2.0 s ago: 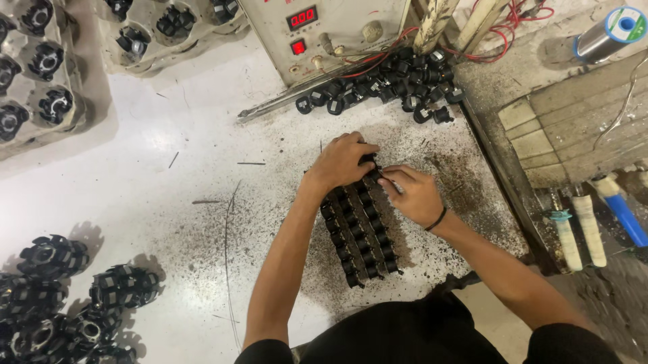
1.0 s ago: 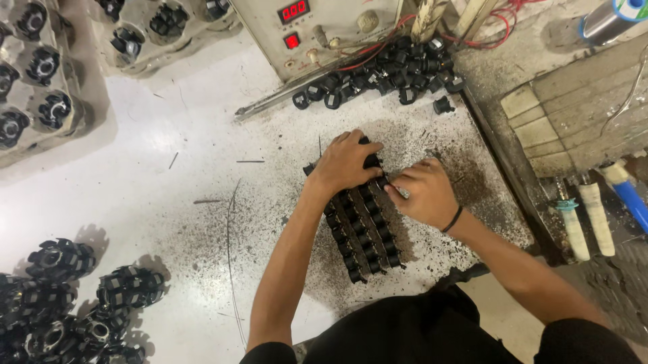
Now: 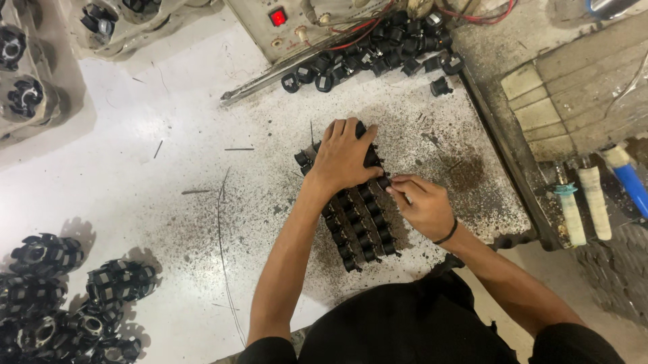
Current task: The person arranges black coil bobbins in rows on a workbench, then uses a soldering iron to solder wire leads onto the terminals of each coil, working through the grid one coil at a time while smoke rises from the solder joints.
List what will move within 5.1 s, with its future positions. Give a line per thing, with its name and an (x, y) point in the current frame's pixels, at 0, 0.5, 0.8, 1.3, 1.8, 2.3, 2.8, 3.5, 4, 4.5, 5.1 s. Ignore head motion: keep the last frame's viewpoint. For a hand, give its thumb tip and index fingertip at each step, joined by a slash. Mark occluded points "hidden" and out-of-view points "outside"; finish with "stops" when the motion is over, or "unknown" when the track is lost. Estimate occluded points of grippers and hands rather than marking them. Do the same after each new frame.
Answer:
black coil bobbin: (439, 87) (425, 123) (396, 197) (396, 197) hidden hidden hidden hidden hidden hidden hidden
black coil bobbin: (431, 64) (431, 64) (431, 64) (448, 53) (424, 190) (405, 212) hidden hidden hidden hidden hidden
black coil bobbin: (452, 64) (452, 64) (452, 64) (452, 64) (452, 64) (452, 64) (452, 64) (452, 76) (425, 230) (410, 222) hidden
black coil bobbin: hidden hidden hidden hidden (413, 73) (413, 73) (413, 73) (413, 73) (413, 73) (413, 73) (429, 232)
left hand: (378, 174)/(374, 127) (388, 188)/(384, 124) (390, 189)/(389, 122) (391, 187)/(382, 130) (397, 199)/(398, 196) (397, 201)/(398, 198) (405, 218)/(403, 213) (403, 217)/(406, 211) (402, 216)/(405, 211) (403, 219)/(407, 210) (408, 231)/(412, 223)
right hand: (387, 194)/(395, 192) (418, 130)/(426, 118) (400, 210)/(403, 196) (439, 73)/(444, 46) (425, 202)/(427, 187) (411, 216)/(413, 212) (475, 181)/(482, 177) (474, 106)/(464, 82) (433, 231)/(435, 227) (431, 112)/(423, 107) (430, 240)/(437, 234)

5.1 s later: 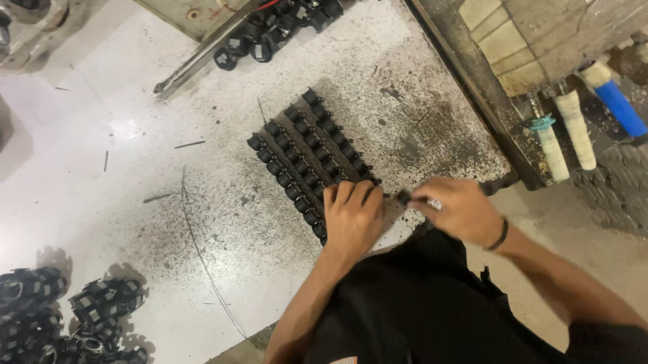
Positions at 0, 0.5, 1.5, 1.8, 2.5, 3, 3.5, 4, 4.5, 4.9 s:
black coil bobbin: (403, 197) (388, 205) hidden hidden hidden hidden hidden hidden hidden hidden
black coil bobbin: hidden hidden (343, 81) (328, 78) stops
black coil bobbin: hidden hidden hidden (313, 3) (337, 89) hidden hidden hidden hidden hidden
black coil bobbin: hidden hidden hidden hidden hidden outside (361, 84) (344, 98) hidden hidden
left hand: (377, 202)/(379, 192) (374, 209)/(380, 195) (312, 91)/(313, 72) (312, 85)/(308, 61) (333, 74)/(341, 53) (344, 92)/(345, 66) (340, 92)/(343, 68) (342, 90)/(344, 69) (344, 92)/(348, 67) (349, 108)/(347, 65)
right hand: (404, 207)/(411, 199) (395, 170)/(403, 170) (324, 88)/(331, 67) (313, 29)/outside (330, 97)/(339, 85) outside (358, 81)/(349, 72) (347, 109)/(347, 101) (335, 14)/outside (330, 38)/(339, 7)

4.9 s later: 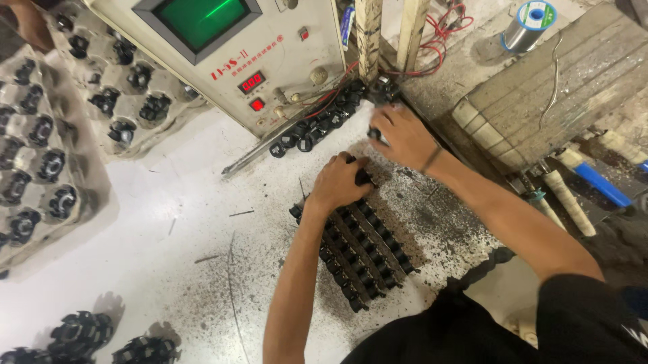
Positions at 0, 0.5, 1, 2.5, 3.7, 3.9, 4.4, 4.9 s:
black coil bobbin: (375, 133) (379, 199) (377, 196) hidden hidden hidden hidden hidden
black coil bobbin: hidden hidden hidden hidden (384, 89) (393, 95) (407, 232) (407, 230)
left hand: (373, 188)/(370, 155) (373, 189)/(370, 160) (376, 189)/(371, 157) (390, 212)/(374, 158) (393, 213)/(370, 164) (393, 223)/(383, 203) (400, 224)/(398, 219) (399, 224)/(399, 219)
right hand: (358, 138)/(364, 118) (385, 201)/(386, 200) (377, 114)/(368, 107) (379, 110)/(374, 98) (374, 91)/(387, 72) (377, 96)/(389, 77) (423, 245)/(417, 235) (354, 116)/(338, 107)

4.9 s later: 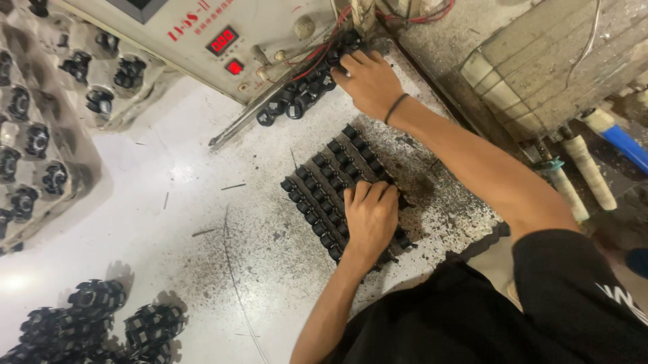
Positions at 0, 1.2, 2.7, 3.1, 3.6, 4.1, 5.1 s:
long thin solder wire: (234, 282) (234, 282) (234, 282) (234, 282) hidden hidden (488, 300)
left hand: (393, 196)/(394, 190) (402, 212)/(405, 204) (353, 135)/(348, 118) (354, 137)/(354, 121) (228, 210)/(217, 206) (231, 213)/(231, 213) (495, 295)/(508, 294)
right hand: (339, 72)/(319, 60) (407, 200)/(421, 201) (430, 238)/(433, 229) (431, 236)/(435, 231) (447, 219)/(452, 210) outside outside

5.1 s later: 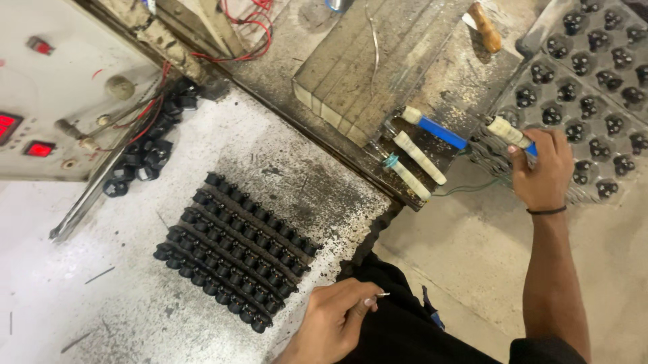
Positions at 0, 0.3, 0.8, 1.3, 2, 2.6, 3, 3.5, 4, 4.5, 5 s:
soldering iron with white handle and teal collar: (404, 175) (404, 175) (404, 175) (404, 175) (362, 222) (445, 220) (442, 244) (434, 244) (440, 229) (425, 231) (425, 211)
soldering iron with cream taped handle: (417, 155) (417, 155) (449, 157) (421, 143) stops
soldering iron with blue and cream handle: (512, 134) (455, 102) (449, 99) (449, 99) hidden hidden hidden hidden hidden hidden hidden
long thin solder wire: (379, 295) (378, 286) (375, 285) (385, 281) hidden hidden (268, 330) (279, 316) (248, 317) (270, 312) (268, 309)
left hand: (369, 296)/(377, 290) (367, 295)/(377, 280) (366, 292)/(375, 279) (375, 287)/(381, 278) (350, 237)/(355, 230) (290, 273)/(291, 260) (310, 272)/(306, 255) (326, 265)/(321, 252) (284, 270)/(278, 247) (311, 259)/(307, 243) (279, 261)/(272, 247)
right hand: (512, 145)/(527, 139) (461, 107)/(465, 95) (444, 164)/(457, 156) (427, 157)/(431, 145) (373, 283)/(376, 267) (406, 224)/(395, 209) (404, 253)/(394, 236) (385, 249)/(381, 235) (401, 234)/(390, 222) (376, 237)/(372, 224) (376, 219)/(370, 210)

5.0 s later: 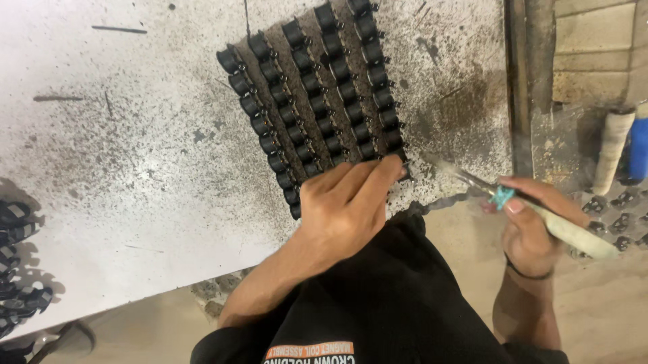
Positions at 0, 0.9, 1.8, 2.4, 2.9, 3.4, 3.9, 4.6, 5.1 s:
soldering iron with white handle and teal collar: (540, 215) (509, 215) (525, 187) (530, 168) (520, 166) (533, 145) (521, 139) (532, 114) (499, 120)
long thin solder wire: (319, 209) (319, 203) (316, 191) hidden hidden hidden hidden hidden hidden
left hand: (381, 177)/(392, 160) (387, 169)/(399, 149) (381, 149)/(394, 129) (363, 126)/(375, 101) (383, 126)/(392, 108) (361, 106)/(375, 87) (373, 106)/(384, 89) (355, 64)/(372, 35) (374, 79)/(382, 64)
right hand: (512, 202)/(504, 184) (474, 194)/(476, 176) (492, 167)/(485, 150) (508, 153)/(495, 137) (476, 142)/(476, 126) (506, 126)/(494, 111) (481, 118)/(478, 103) (504, 97)/(489, 83) (455, 94)/(462, 76)

